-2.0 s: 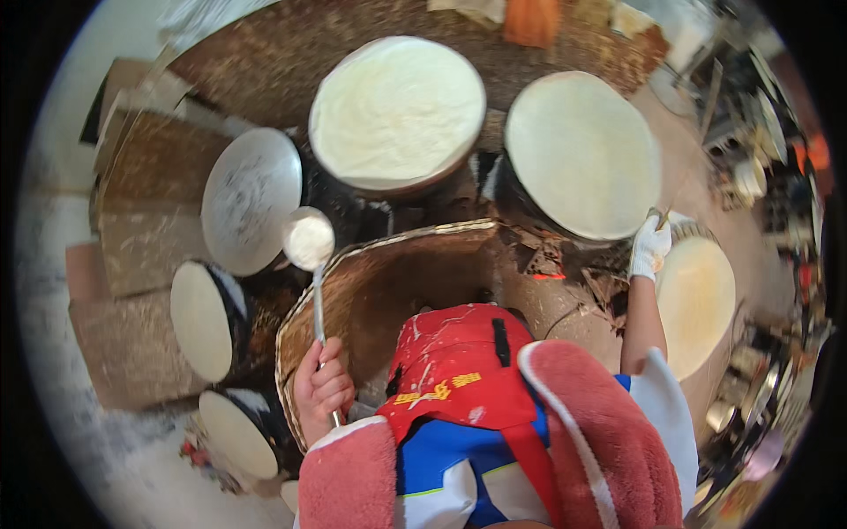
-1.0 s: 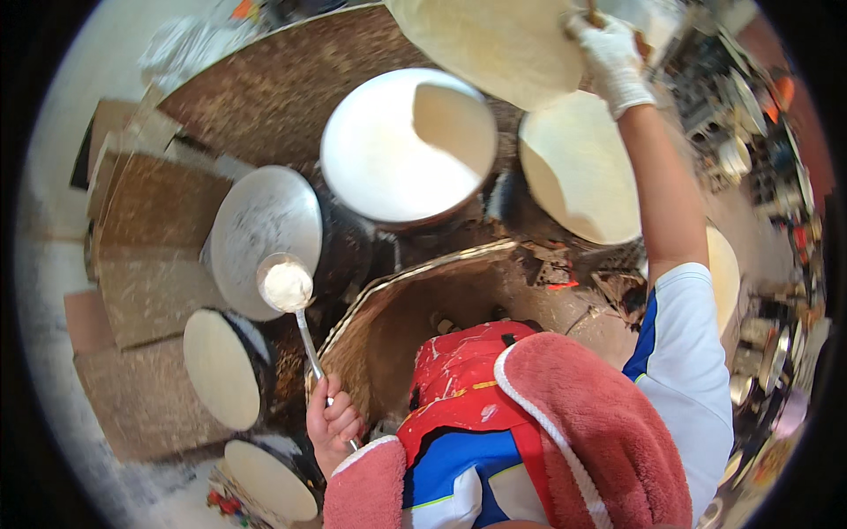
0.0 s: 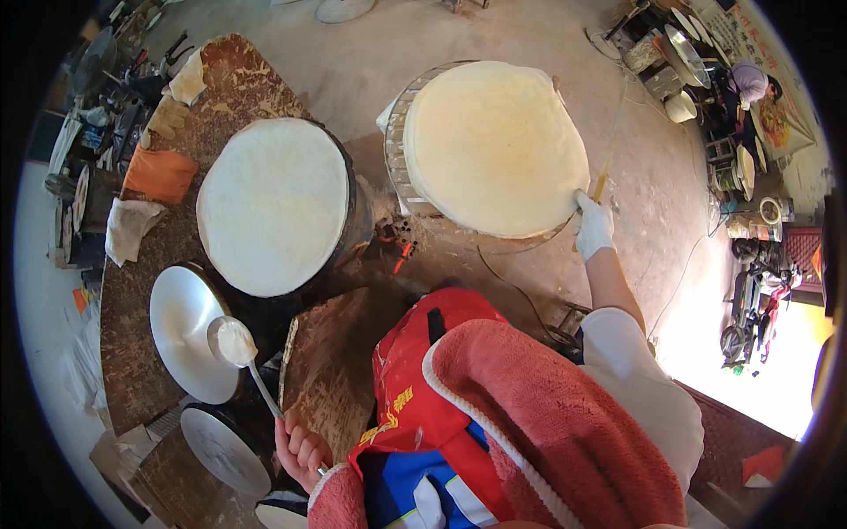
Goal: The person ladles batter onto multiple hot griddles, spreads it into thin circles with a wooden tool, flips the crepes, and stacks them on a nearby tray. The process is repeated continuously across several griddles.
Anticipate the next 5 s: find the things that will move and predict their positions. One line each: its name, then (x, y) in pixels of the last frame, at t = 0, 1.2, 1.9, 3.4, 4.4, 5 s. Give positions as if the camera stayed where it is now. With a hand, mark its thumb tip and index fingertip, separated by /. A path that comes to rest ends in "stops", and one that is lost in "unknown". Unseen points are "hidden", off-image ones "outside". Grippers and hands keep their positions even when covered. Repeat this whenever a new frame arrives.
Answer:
metal ladle: (249, 365) (467, 528) (578, 438) outside (177, 348) (140, 457)
long wooden spreader stick: (605, 176) (379, 491) (561, 457) (320, 491) (221, 316) (208, 324)
large thin round crepe: (498, 148) hidden hidden (437, 178) stops
left hand: (274, 417)/(284, 432) (482, 510)/(495, 501) (575, 435)/(582, 432) outside (205, 369)/(216, 374) (176, 469)/(186, 481)
right hand: (578, 191)/(579, 204) (403, 459)/(389, 461) (540, 462)/(531, 458) (385, 452)/(367, 447) (268, 360)/(272, 347) (244, 368)/(249, 353)

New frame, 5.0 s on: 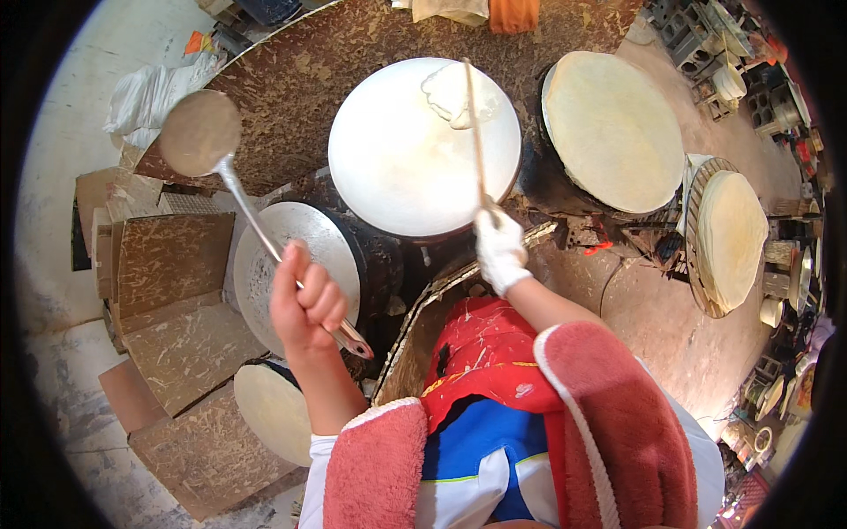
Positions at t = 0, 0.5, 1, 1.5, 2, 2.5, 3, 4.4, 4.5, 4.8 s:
metal ladle: (230, 179) (222, 272) (236, 292) (241, 306) (260, 336) (297, 379) (295, 376) (249, 414) (249, 414) (250, 401)
long wooden spreader stick: (476, 139) (436, 120) (406, 120) (393, 139) (402, 156) (412, 170) (421, 206) (452, 189) (452, 191) (437, 205)
left hand: (287, 245)/(291, 276) (280, 324)/(291, 347) (289, 334)/(299, 358) (299, 343)/(311, 364) (319, 367)/(335, 385) (361, 402)/(379, 415) (356, 403)/(374, 420) (297, 442)/(308, 458) (297, 442)/(308, 458) (296, 432)/(306, 450)
right hand: (480, 209)/(482, 201) (451, 188)/(458, 178) (456, 180)/(457, 171) (468, 171)/(463, 164) (491, 157)/(478, 147) (500, 147)/(481, 142) (514, 204)/(502, 194) (451, 247)/(438, 259) (449, 249)/(435, 260) (467, 269)/(458, 280)

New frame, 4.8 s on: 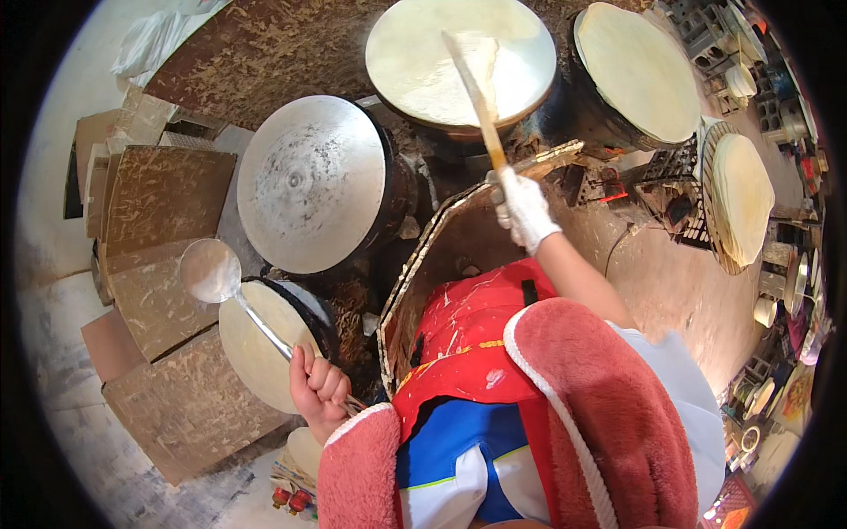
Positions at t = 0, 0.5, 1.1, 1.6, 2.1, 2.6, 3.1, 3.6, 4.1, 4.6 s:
metal ladle: (240, 299) (262, 265) (317, 228) (351, 216) (447, 111) (448, 61) (449, 52) (391, 74) (453, 73) (403, 37)
long wooden spreader stick: (476, 103) (501, 117) (546, 86) (526, 31) (513, 68) (488, 61) (499, 56) (598, 74) (663, 135) (536, 61)
left hand: (291, 346)/(302, 369) (317, 322)/(328, 347) (377, 294)/(393, 321) (425, 287)/(448, 315) (466, 160)/(466, 183) (468, 95)/(473, 105) (441, 85)/(439, 95) (379, 125)/(385, 135) (446, 135)/(455, 150) (434, 149)/(446, 180)
right hand: (503, 169)/(490, 183) (545, 184)/(533, 203) (596, 142)/(586, 164) (562, 84)/(556, 105) (559, 119)/(555, 133) (549, 114)/(548, 127) (548, 112)/(546, 133) (589, 141)/(586, 146) (646, 153)/(643, 160) (602, 112)/(606, 103)

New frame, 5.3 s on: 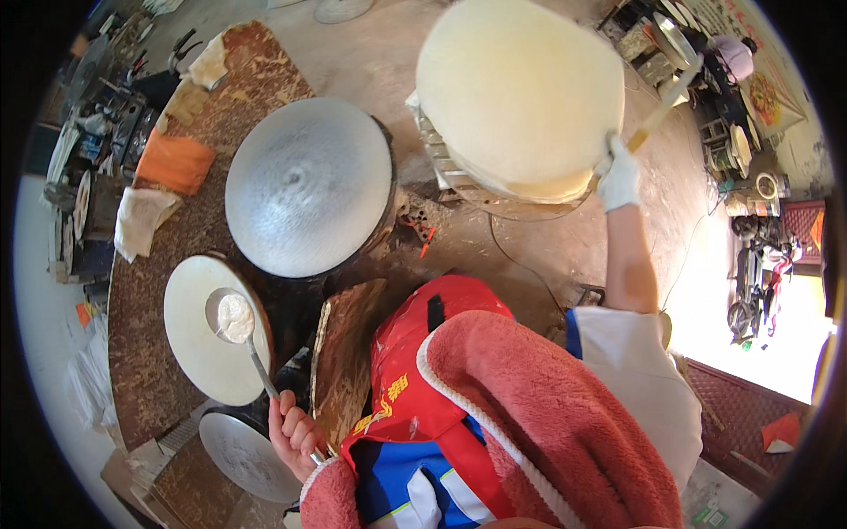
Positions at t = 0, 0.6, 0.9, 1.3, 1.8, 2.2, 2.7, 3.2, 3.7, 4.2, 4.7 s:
metal ladle: (251, 348) (278, 323) (290, 377) (425, 508) (644, 394) (620, 389) (687, 454) (709, 446) (625, 469) (389, 464) (355, 146)
long wooden spreader stick: (664, 106) (607, 166) (485, 272) (307, 400) (616, 439) (613, 411) (663, 459) (675, 461) (541, 514) (345, 226) (402, 128)
large thin round crepe: (520, 93) (516, 126) (539, 116) stops
left hand: (269, 398)/(278, 414) (300, 379)/(309, 395) (338, 412)/(349, 426) (458, 491)/(476, 484) (641, 380)/(648, 373) (617, 386)/(624, 380) (688, 445)/(691, 439) (710, 429)/(714, 425) (635, 447)/(644, 442) (452, 467)/(471, 476) (389, 165)/(381, 185)
right hand: (610, 134)/(610, 139) (580, 177)/(582, 188) (605, 148)/(607, 162) (398, 350)/(386, 345) (593, 435)/(587, 434) (597, 412)/(587, 411) (637, 458)/(630, 458) (626, 471)/(640, 482) (533, 461)/(528, 470) (449, 255)/(435, 241) (444, 216)/(443, 201)

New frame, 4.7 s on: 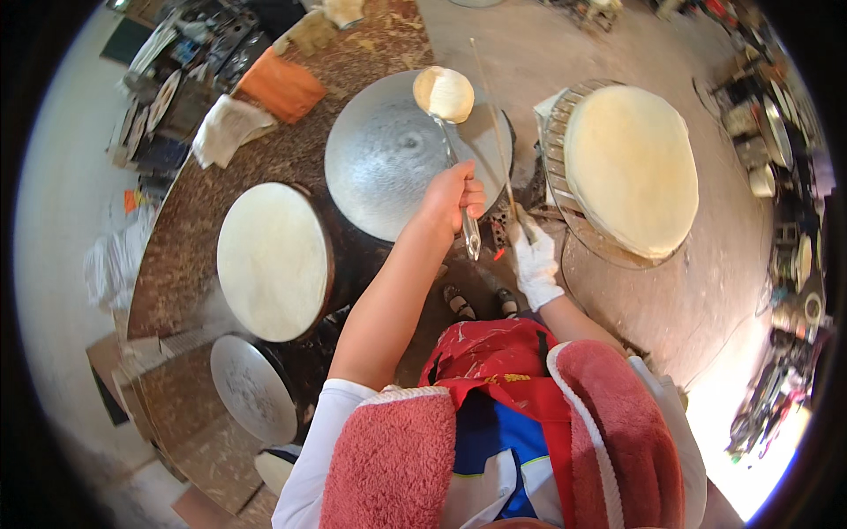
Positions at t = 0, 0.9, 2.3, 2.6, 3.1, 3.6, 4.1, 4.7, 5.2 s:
metal ladle: (446, 135) (271, 118) (221, 280) (222, 301) (233, 335) (246, 367) (233, 354) (218, 397) (216, 391)
long wooden spreader stick: (495, 132) (469, 144) (389, 129) (409, 105) (380, 134) (362, 144) (430, 249) (396, 211) (386, 198)
left hand: (473, 164)/(460, 180) (302, 170)/(296, 204) (268, 318)/(278, 344) (274, 336)/(285, 360) (291, 365)/(305, 387) (305, 394)/(323, 412) (280, 387)/(290, 406) (259, 421)/(267, 438) (254, 415)/(261, 431)
right hand: (508, 229)/(512, 214) (460, 213)/(465, 208) (453, 175)/(453, 168) (467, 139)/(467, 132) (455, 140)/(453, 132) (437, 140)/(434, 132) (497, 303)/(497, 298) (387, 273)/(386, 281) (392, 249)/(386, 262)

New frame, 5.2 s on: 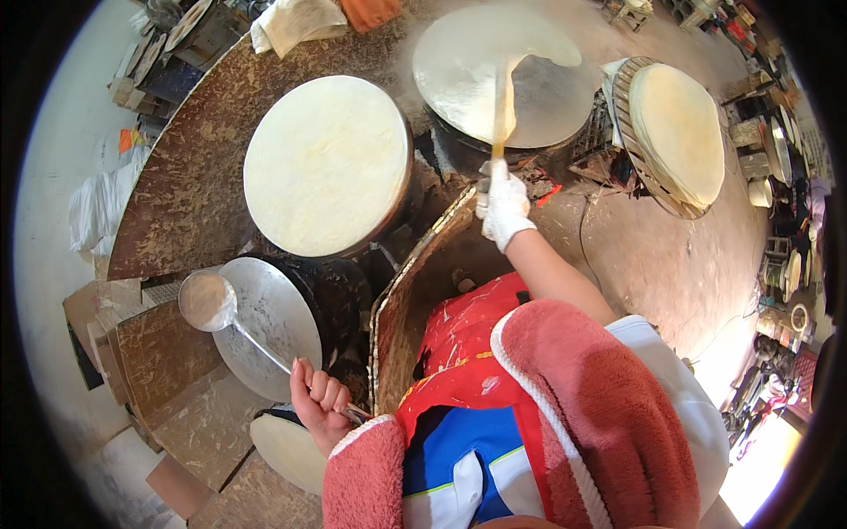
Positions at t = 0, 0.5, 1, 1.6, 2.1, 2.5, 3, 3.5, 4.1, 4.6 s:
metal ladle: (238, 327) (241, 299) (275, 265) (343, 234) (406, 215) (406, 189) (528, 87) (511, 84) (490, 74) (476, 167)
long wooden spreader stick: (500, 106) (499, 122) (506, 160) (560, 153) (575, 112) (563, 86) (581, 74) (570, 101) (595, 97) (574, 114)
left hand: (292, 361)/(304, 383) (296, 344)/(308, 370) (332, 323)/(343, 353) (402, 302)/(415, 337) (462, 289)/(480, 324) (467, 263)/(483, 298) (533, 126)/(543, 140) (528, 119)/(532, 129) (480, 122)/(488, 137) (482, 221)/(497, 238)
right hand: (498, 158)/(484, 173) (513, 187)/(498, 200) (541, 215)/(527, 233) (601, 216)/(590, 233) (619, 168)/(609, 188) (606, 141)/(594, 155) (604, 133)/(597, 144) (587, 153)/(578, 175) (614, 151)/(608, 165) (622, 186)/(622, 164)

